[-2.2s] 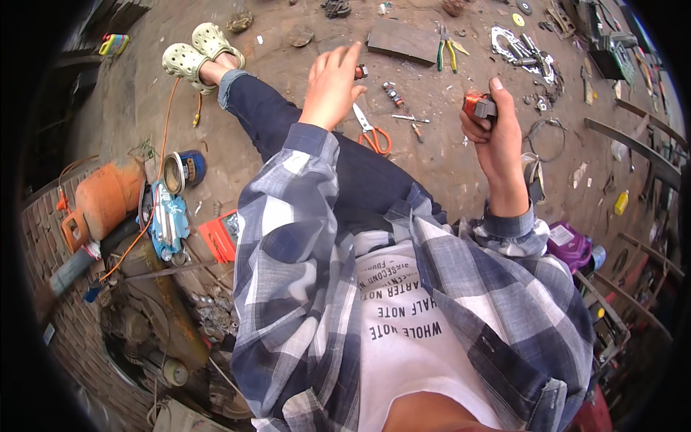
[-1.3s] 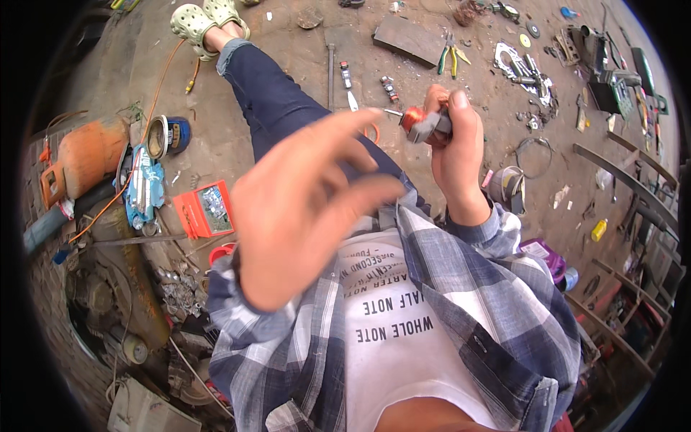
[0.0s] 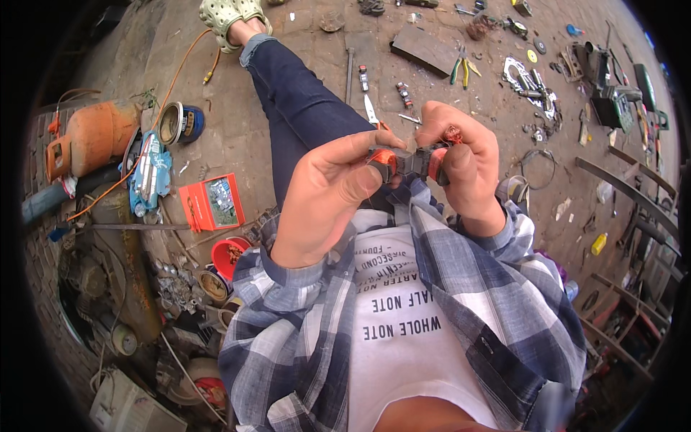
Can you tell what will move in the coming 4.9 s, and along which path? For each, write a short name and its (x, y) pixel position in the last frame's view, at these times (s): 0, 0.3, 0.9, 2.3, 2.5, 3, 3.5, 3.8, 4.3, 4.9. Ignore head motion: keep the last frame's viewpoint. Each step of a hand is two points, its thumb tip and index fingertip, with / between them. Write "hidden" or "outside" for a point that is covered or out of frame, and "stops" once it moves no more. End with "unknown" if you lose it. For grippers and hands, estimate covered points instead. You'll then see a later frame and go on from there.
gray metal stator segment with orange coil: (387, 165) (395, 162) (388, 151) (357, 108) (364, 114) (361, 135) (331, 143) (315, 148) (282, 170) (367, 114)
gray metal stator segment with orange coil: (430, 164) (440, 157) (440, 142) (440, 78) (407, 84) stops
small bundle of orange copper wire: (452, 135) (445, 129) (465, 154) hidden hidden (426, 118) (363, 110) (357, 128) (457, 74) (580, 46)
left hand: (369, 175)/(393, 139) (369, 166)/(404, 141) (402, 171)/(375, 123) (361, 112)/(360, 97) (370, 121)/(366, 104) (406, 131)/(401, 104) (344, 107)/(355, 101) (347, 131)/(348, 121) (313, 171)/(315, 161) (375, 127)/(375, 102)
right hand: (450, 158)/(428, 152) (466, 133)/(417, 149) (393, 170)/(432, 122) (453, 60)/(437, 79) (463, 57)/(448, 59) (440, 70)/(376, 89) (426, 83)/(390, 80) (367, 138)/(352, 136) (455, 87)/(437, 81) (579, 71)/(552, 40)

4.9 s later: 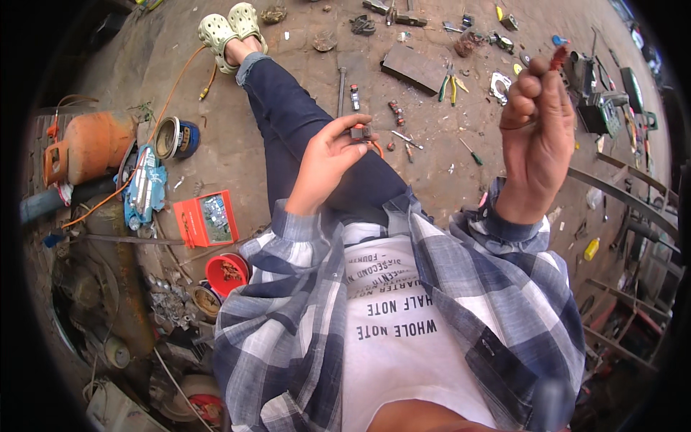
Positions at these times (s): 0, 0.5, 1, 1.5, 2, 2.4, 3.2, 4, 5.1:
gray metal stator segment with orange coil: (360, 133) (393, 121) (485, 77) hidden hidden hidden hidden hidden hidden
small bundle of orange copper wire: (558, 58) (583, 29) (536, 28) (489, 71) (499, 75) (462, 55) (460, 90) (480, 115) (472, 71)
left hand: (367, 145)/(367, 120) (393, 114)/(390, 88) (479, 69)/(484, 77) (447, 77)/(447, 76) (457, 94)/(459, 91) (444, 97)/(443, 96) (436, 95)/(437, 97) (447, 86)/(445, 90) (443, 107)/(442, 106)
right hand: (557, 83)/(532, 55) (580, 64)/(553, 27) (534, 52)/(518, 33) (491, 87)/(492, 86) (499, 90)/(500, 83) (477, 73)/(477, 64) (470, 101)/(476, 90) (484, 114)/(487, 96) (491, 97)/(483, 82)

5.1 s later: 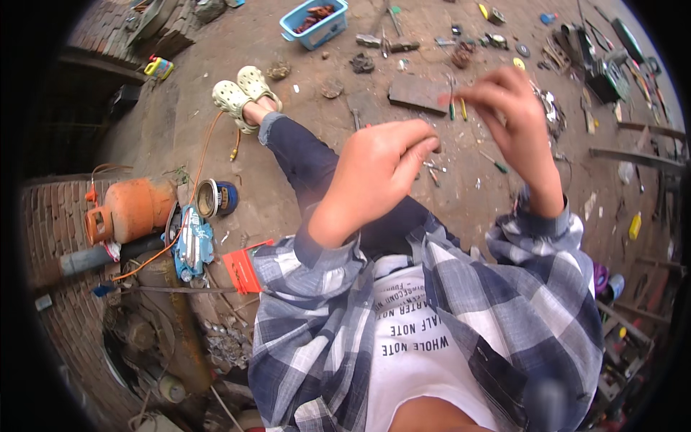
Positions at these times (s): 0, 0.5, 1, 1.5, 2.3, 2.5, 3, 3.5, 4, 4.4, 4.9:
small bundle of orange copper wire: (446, 98) (447, 184) (443, 137) (447, 137) (443, 153) (450, 152) (443, 97) (440, 194) (445, 208) (454, 223) (440, 191)
left hand: (425, 143)/(425, 141) (423, 138)/(422, 136) (420, 142)/(420, 143) (425, 144)/(424, 145) (419, 144)/(419, 145) (426, 144)/(423, 144) (424, 147)/(422, 149) (414, 129)/(415, 129) (426, 154)/(426, 150) (433, 176)/(434, 170) (429, 198)/(430, 190)
right hand: (470, 117)/(457, 106) (462, 162)/(453, 155) (461, 130)/(457, 122) (463, 142)/(459, 134) (465, 146)/(459, 141) (467, 154)/(467, 151) (459, 110)/(458, 103) (460, 184)/(456, 173) (463, 188)/(464, 183) (470, 215)/(469, 206) (452, 195)/(450, 184)

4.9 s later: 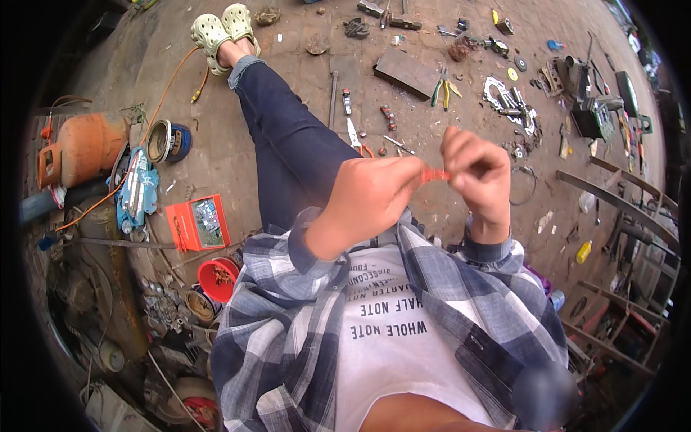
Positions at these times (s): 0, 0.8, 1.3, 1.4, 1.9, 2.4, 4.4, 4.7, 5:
small bundle of orange copper wire: (435, 175) (429, 163) (423, 215) (436, 208) (436, 198) (444, 149) (422, 119) (425, 132) (456, 199)
left hand: (416, 179)/(418, 171) (416, 183)/(416, 173) (410, 155)/(411, 154) (415, 163)/(417, 159) (428, 196)/(431, 190) (416, 177)/(416, 169) (419, 159)/(424, 152) (426, 171)/(431, 165) (429, 175)/(433, 170)
right hand: (447, 182)/(448, 170) (440, 172)/(438, 162) (442, 224)/(445, 202) (450, 216)/(453, 198) (452, 200)/(459, 191) (460, 157)/(459, 144) (438, 141)/(444, 135) (441, 144)/(444, 139) (472, 198)/(475, 188)

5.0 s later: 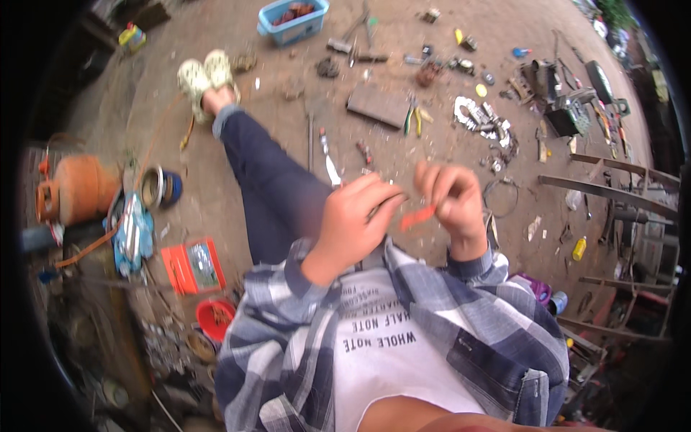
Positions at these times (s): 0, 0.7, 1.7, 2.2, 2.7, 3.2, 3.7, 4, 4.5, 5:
small bundle of orange copper wire: (418, 217) (426, 233) (399, 230) (443, 214) (420, 190) (443, 179) (426, 183) (429, 229) (427, 230) (409, 189)
left hand: (393, 200)/(396, 195) (399, 209)/(399, 199) (386, 196)/(387, 190) (429, 232)/(426, 224) (422, 224)/(419, 217) (421, 215)/(419, 210) (421, 215)/(418, 211) (417, 211)/(413, 206) (414, 209)/(410, 206) (393, 195)/(392, 189)
right hand: (432, 214)/(434, 204) (447, 234)/(443, 220) (418, 231)/(422, 221) (459, 217)/(459, 204) (435, 201)/(441, 191) (453, 181)/(454, 180) (439, 187)/(445, 178) (445, 229)/(447, 215) (442, 226)/(442, 218) (426, 193)/(425, 185)

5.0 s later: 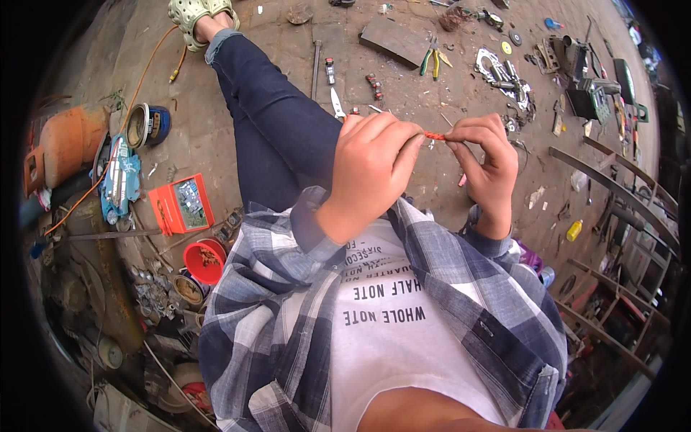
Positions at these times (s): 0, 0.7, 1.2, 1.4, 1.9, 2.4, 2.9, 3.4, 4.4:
small bundle of orange copper wire: (434, 136) (431, 115) (403, 150) (410, 138) (413, 113) (422, 120) (427, 133) (443, 163) (427, 121)
left hand: (417, 140)/(417, 133) (414, 146)/(413, 137) (396, 133)/(404, 133) (396, 125)/(402, 127) (411, 137)/(416, 138) (412, 140)/(412, 135) stops
right hand: (453, 145)/(454, 135) (444, 138)/(448, 132) (422, 154)/(421, 151) (423, 143)/(428, 121) (433, 126)/(437, 119) (437, 128)/(442, 124) (441, 139)/(446, 135) (455, 157)/(462, 155) (439, 130)/(444, 126)

